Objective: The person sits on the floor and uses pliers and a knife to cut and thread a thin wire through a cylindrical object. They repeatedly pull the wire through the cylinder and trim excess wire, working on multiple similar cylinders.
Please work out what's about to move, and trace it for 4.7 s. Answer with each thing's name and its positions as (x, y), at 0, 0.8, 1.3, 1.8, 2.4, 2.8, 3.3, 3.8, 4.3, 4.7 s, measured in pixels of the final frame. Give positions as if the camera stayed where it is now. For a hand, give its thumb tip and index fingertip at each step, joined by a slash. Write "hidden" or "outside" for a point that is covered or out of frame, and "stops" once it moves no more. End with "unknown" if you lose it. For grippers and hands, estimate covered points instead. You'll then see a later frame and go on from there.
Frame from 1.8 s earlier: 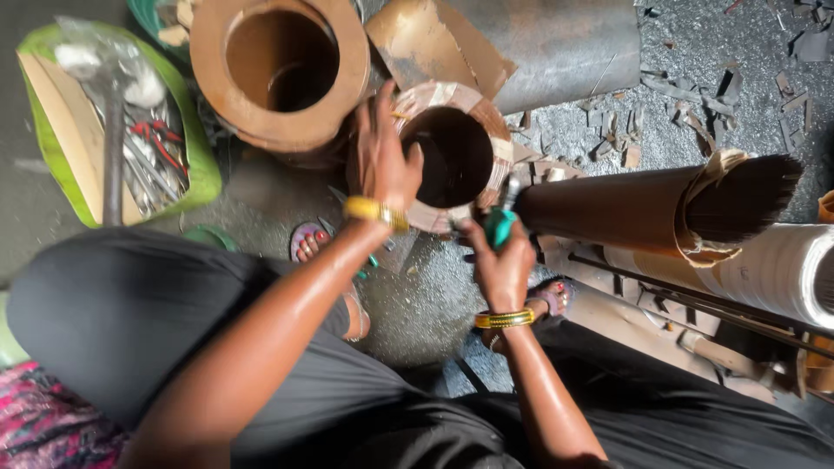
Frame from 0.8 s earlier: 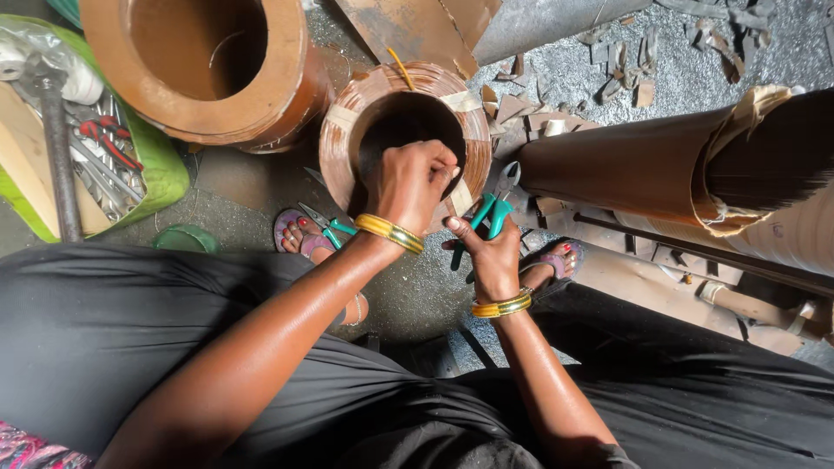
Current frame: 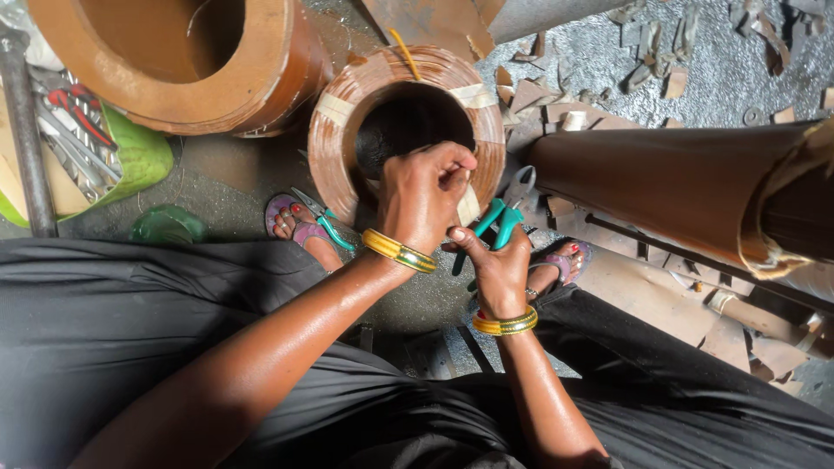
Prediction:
teal-handled cutting pliers: (502, 218) (500, 217) (497, 215) (508, 211) (524, 214) (522, 201) (536, 202) (567, 212) (570, 196) (464, 243)
short yellow wire sleeve: (405, 55) (405, 55) (405, 55) (405, 55) (391, 36) (379, 23) (364, 3) hidden hidden hidden
length of thin wire: hidden hidden hidden hidden hidden hidden hidden (536, 172) (525, 186) (517, 196)
left hand: (468, 170)/(469, 160) (477, 166)/(464, 170) (478, 166)/(464, 167) (493, 226)/(496, 216) (411, 77)/(404, 63) (401, 56)/(396, 50) (384, 27)/outside (439, 218)/(438, 207) (447, 216)/(438, 217) (381, 223)/(397, 188)
right hand: (454, 228)/(470, 217) (451, 229)/(476, 224) (450, 226)/(472, 223) (467, 229)/(477, 216) (474, 210)/(489, 205) (467, 204)/(484, 202) (482, 205)/(512, 192) (521, 208)/(541, 193) (521, 187)/(546, 180) (464, 246)/(469, 224)

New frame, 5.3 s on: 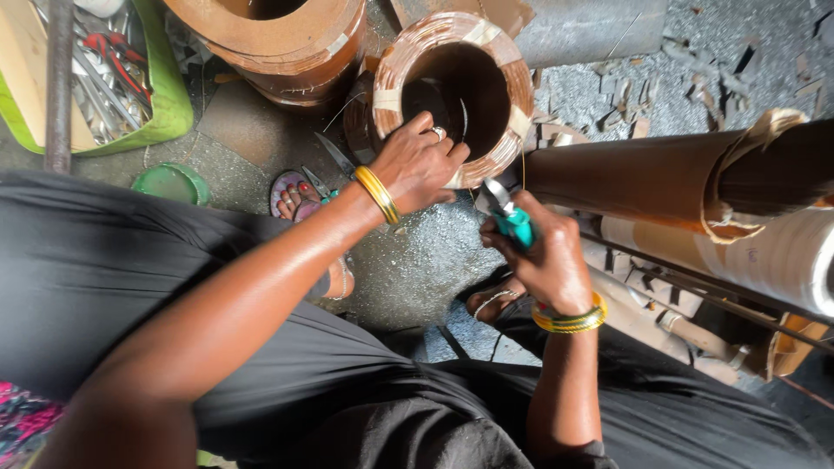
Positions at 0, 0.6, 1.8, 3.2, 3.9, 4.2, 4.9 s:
teal-handled cutting pliers: (511, 219) (548, 219) (566, 169) (549, 160) (535, 166) (522, 169) (527, 168)
length of thin wire: (523, 169) hidden (487, 120) (502, 102) (499, 105) (477, 108) (474, 120)
left hand: (449, 195)/(444, 157) (436, 198)/(420, 159) (464, 129)/(461, 132) (480, 157)/(488, 153) (468, 149)/(473, 148) (431, 155)/(438, 157) (435, 166)/(431, 161)
right hand: (488, 236)/(496, 217) (527, 241)/(543, 221) (531, 176)/(541, 170) (508, 154)/(520, 152) (491, 160)/(507, 156) (474, 170)/(488, 164) (493, 154)/(498, 160)

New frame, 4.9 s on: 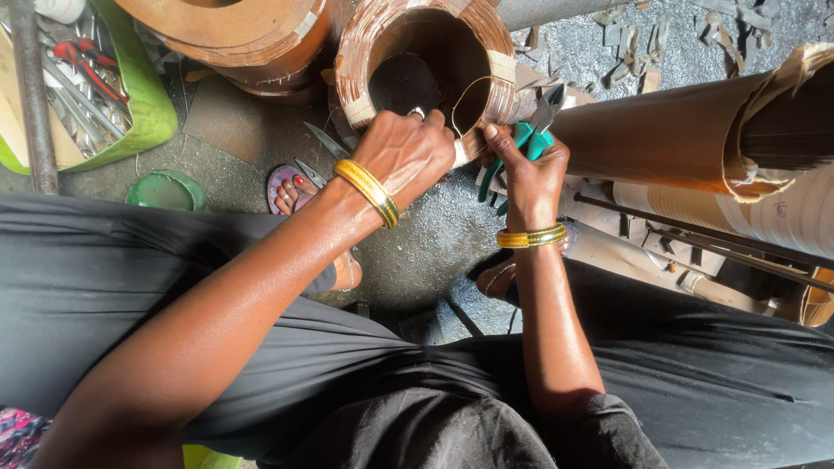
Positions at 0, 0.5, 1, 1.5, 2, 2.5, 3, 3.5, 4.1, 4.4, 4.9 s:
teal-handled cutting pliers: (530, 138) (521, 132) (506, 135) (508, 131) (508, 138) (534, 114) (462, 201) (482, 206) (459, 261) (502, 227) (558, 195)
length of thin wire: (467, 91) (418, 208) (431, 182) (367, 212) (282, 273) (282, 273) (450, 316) (479, 307) (454, 320) (446, 247) (398, 289)
left hand: (431, 145)/(425, 141) (354, 263)/(361, 265) (440, 194)/(432, 201) (335, 258)/(348, 231) (298, 109)/(295, 65) (405, 162)/(399, 134) (362, 145)/(365, 123) (392, 144)/(413, 125) (409, 182)/(409, 155) (415, 215)/(419, 200) (389, 223)/(397, 204)
right hand: (491, 127)/(497, 132) (477, 138)/(489, 122) (471, 133)/(486, 129) (468, 135)/(487, 135) (464, 140)/(490, 131) (501, 97)/(517, 95) (433, 196)/(433, 196) (447, 214)/(456, 226) (431, 269)/(436, 276) (476, 235)/(494, 234) (521, 201)/(522, 154)

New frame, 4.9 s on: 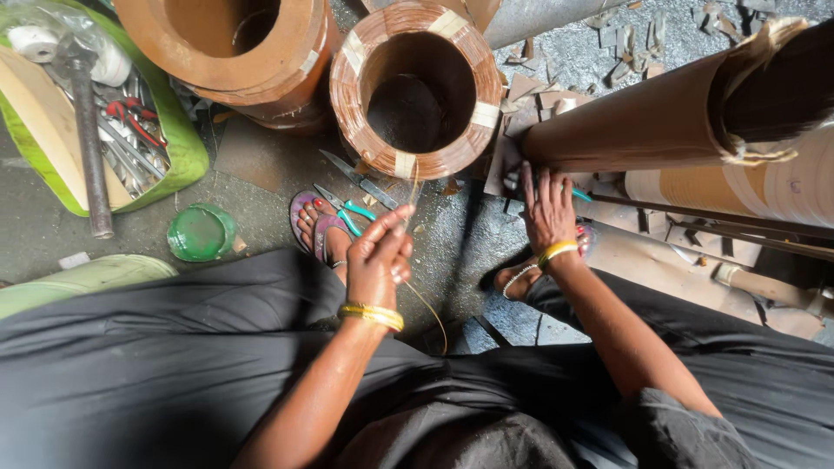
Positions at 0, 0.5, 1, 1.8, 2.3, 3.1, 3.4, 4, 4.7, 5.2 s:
teal-handled cutting pliers: (571, 193) (517, 232) stops
small steel knife: (358, 180) (334, 158) (453, 244) (447, 207) (440, 244) (429, 267) (429, 292) (420, 231) (424, 252) (426, 219)
length of thin wire: (417, 294) (412, 290) (410, 294) (408, 269) (420, 283) (407, 308) (400, 320) (409, 320) stops
left hand: (402, 231)/(409, 212) (406, 238)/(411, 208) (399, 249)/(409, 223) (411, 275)/(422, 273) (422, 313)/(436, 308) (413, 364)/(424, 364) (402, 376)/(414, 375) (406, 386)/(418, 382) stops
right hand: (534, 202)/(530, 155) (356, 195)/(344, 160) (468, 264)/(467, 247) (462, 228)/(441, 207) (468, 261)/(451, 236) (462, 294)/(445, 273) (459, 309)/(435, 283) (460, 244)/(449, 229) (457, 248)/(436, 228) (465, 239)/(444, 214)

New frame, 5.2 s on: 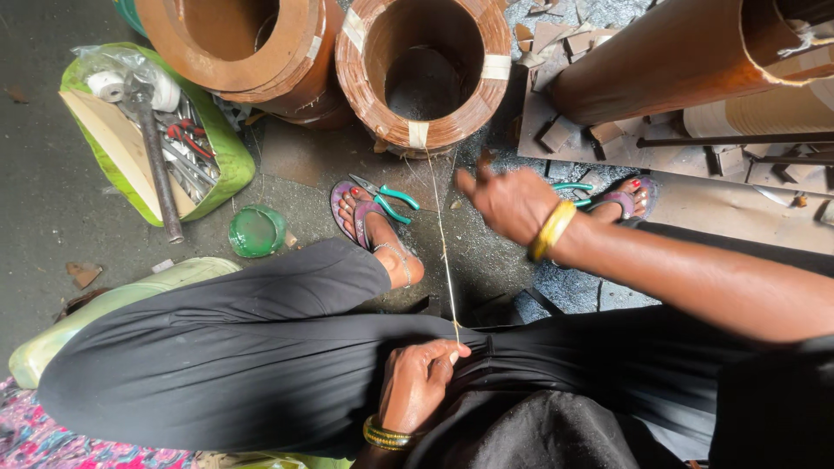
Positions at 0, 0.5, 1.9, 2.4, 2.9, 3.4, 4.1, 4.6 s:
teal-handled cutting pliers: (568, 193) (568, 193) (548, 194) (507, 217) (444, 302) (450, 261) (457, 257) (436, 212)
small steel knife: (440, 181) (452, 265) (609, 126) stops
length of thin wire: (451, 292) (449, 287) (405, 278) (410, 298) (412, 310) (417, 302) (418, 301) (281, 306)
left hand: (447, 357)/(462, 348) (448, 353)/(461, 348) (393, 348)/(408, 321) (402, 347)/(419, 326) (407, 350)/(424, 326) (412, 350)/(428, 326) (411, 351)/(427, 327) (305, 339)/(319, 316)
right hand: (493, 202)/(469, 180) (496, 264)/(470, 250) (558, 207)/(548, 181) (506, 227)/(502, 222) (453, 315)/(428, 297) (461, 277)/(447, 269) (459, 274)/(453, 266) (443, 227)/(441, 210)

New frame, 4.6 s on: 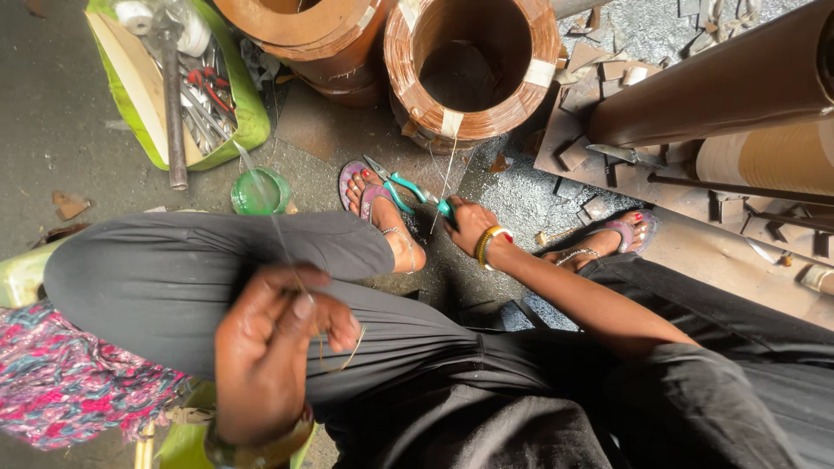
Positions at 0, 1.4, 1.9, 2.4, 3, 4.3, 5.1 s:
teal-handled cutting pliers: (442, 207) (431, 176) stops
thin paper-covered wire strand: hidden outside outside (606, 455) (447, 227) (445, 182) (450, 180)
right hand: (445, 223)/(447, 207) outside outside unknown

